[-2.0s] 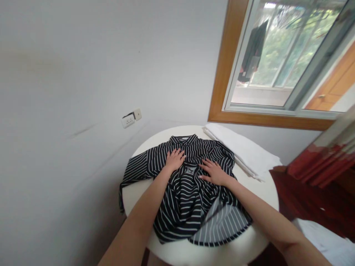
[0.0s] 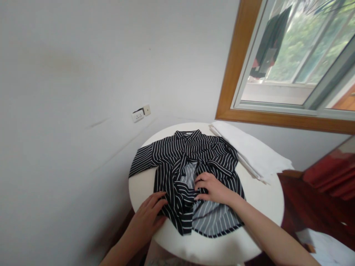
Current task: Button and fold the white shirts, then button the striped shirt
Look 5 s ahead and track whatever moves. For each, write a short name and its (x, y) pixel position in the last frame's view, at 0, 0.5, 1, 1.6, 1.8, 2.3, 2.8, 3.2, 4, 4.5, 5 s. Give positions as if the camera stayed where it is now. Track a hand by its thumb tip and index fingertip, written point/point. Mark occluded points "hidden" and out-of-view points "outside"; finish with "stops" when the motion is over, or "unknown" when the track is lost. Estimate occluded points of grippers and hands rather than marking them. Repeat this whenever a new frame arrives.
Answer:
black shirt with white stripes: (186, 183) (187, 182) (187, 187) (190, 188) (190, 188) (193, 189) (189, 188) stops
left hand: (161, 215)/(167, 207) (141, 198)/(147, 194) (133, 214)/(139, 212) (183, 193)/(183, 180) (179, 187)/(178, 173) (182, 172)/(177, 177) (182, 171)/(176, 169) (182, 170)/(178, 174) (186, 163)/(182, 170) (180, 160)/(181, 157) (176, 167)/(177, 158)
right hand: (197, 199)/(196, 192) (207, 203)/(211, 199) (205, 190)/(204, 191) (216, 191)/(213, 192) (230, 191)/(227, 195) (224, 196)/(218, 197) (188, 173)/(190, 172) (192, 167)/(193, 171) (195, 163)/(195, 167) (191, 167)/(191, 171) (200, 172)/(201, 163)

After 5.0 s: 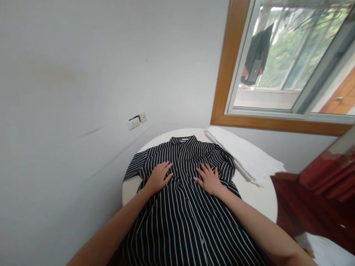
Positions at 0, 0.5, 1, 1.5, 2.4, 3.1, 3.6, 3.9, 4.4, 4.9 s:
black shirt with white stripes: (186, 194) (188, 196) (187, 196) (190, 205) (190, 202) (189, 202) (188, 199) stops
left hand: (172, 173)/(173, 164) (181, 203)/(188, 188) (213, 235)/(218, 208) outside/(232, 236) (183, 159)/(186, 160) (184, 164)/(185, 158) (183, 158)/(184, 157) (183, 158)/(186, 154) (187, 157)/(188, 153) (186, 158)/(187, 155)
right hand: (196, 178)/(196, 169) (199, 189)/(200, 178) (203, 172)/(205, 164) (214, 181)/(216, 178) (189, 166)/(189, 159) (189, 161)/(190, 155) (187, 160)/(189, 153) (192, 157)/(191, 153) (189, 161)/(188, 156) (187, 163)/(187, 157)

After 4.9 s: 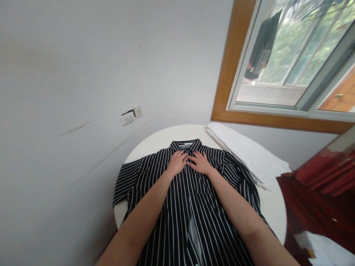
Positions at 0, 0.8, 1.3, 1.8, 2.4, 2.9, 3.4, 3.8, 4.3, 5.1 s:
black shirt with white stripes: (190, 201) (189, 201) (190, 202) (191, 202) (191, 202) (189, 209) (187, 207) stops
left hand: (186, 158)/(187, 154) (186, 159)/(186, 153) (187, 158)/(186, 153) (188, 159)/(186, 153) (188, 160)/(187, 153) (188, 166)/(188, 158) (189, 165)/(188, 158) (188, 162)/(188, 157) (156, 156)/(158, 152) (149, 157)/(144, 162)
right hand: (187, 163)/(187, 156) (189, 162)/(187, 156) (208, 160)/(208, 154) (214, 153)/(214, 149) (199, 155)/(203, 149) (198, 163)/(204, 155) (202, 156)/(204, 151) (198, 158)/(194, 155) (182, 169)/(180, 163) (183, 168)/(181, 162)

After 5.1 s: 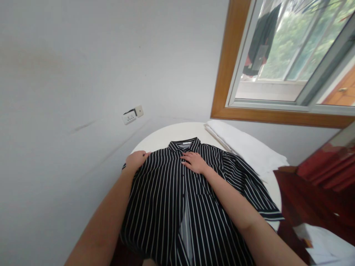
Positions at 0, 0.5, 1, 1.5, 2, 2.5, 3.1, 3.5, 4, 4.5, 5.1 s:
left hand: (150, 153)/(146, 159) (178, 154)/(177, 155) (182, 158)/(186, 153) (189, 161)/(190, 155) (189, 161)/(190, 155) (180, 152)/(184, 149) (179, 152)/(181, 149) (179, 152)/(181, 150) (181, 152)/(180, 150) stops
right hand: (183, 163)/(181, 158) (182, 164)/(180, 158) (197, 152)/(196, 150) (195, 158)/(199, 151) (206, 157)/(206, 152) (190, 152)/(187, 147) (189, 152)/(187, 150) (188, 152)/(185, 148) (188, 152)/(186, 149) (189, 150)/(186, 147) (185, 153)/(187, 152)

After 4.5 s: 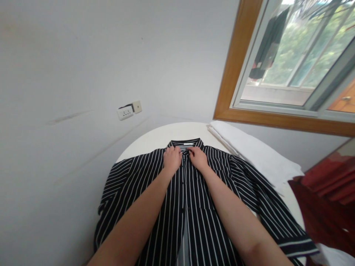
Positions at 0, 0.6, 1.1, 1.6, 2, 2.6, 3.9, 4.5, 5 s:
right hand: (191, 152)/(187, 149) (185, 155)/(188, 154) (189, 152)/(188, 154) (186, 153)/(184, 153) (186, 152)/(183, 153) (186, 153)/(182, 151) (184, 152)/(180, 152) (184, 153)/(182, 152) (184, 153)/(183, 152)

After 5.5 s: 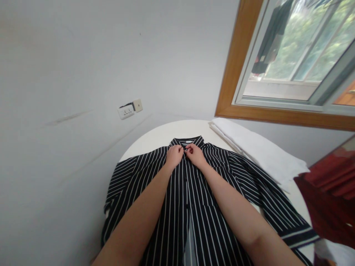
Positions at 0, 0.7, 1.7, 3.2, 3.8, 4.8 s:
left hand: (181, 148)/(183, 151) (184, 151)/(183, 151) (181, 152)/(179, 147) (185, 152)/(185, 148) (185, 148)/(185, 144) (182, 158)/(183, 159)
right hand: (188, 151)/(186, 149) (186, 147)/(188, 151) (189, 152)/(184, 151) (200, 154)/(200, 149) (209, 151)/(211, 147) (187, 163)/(189, 164)

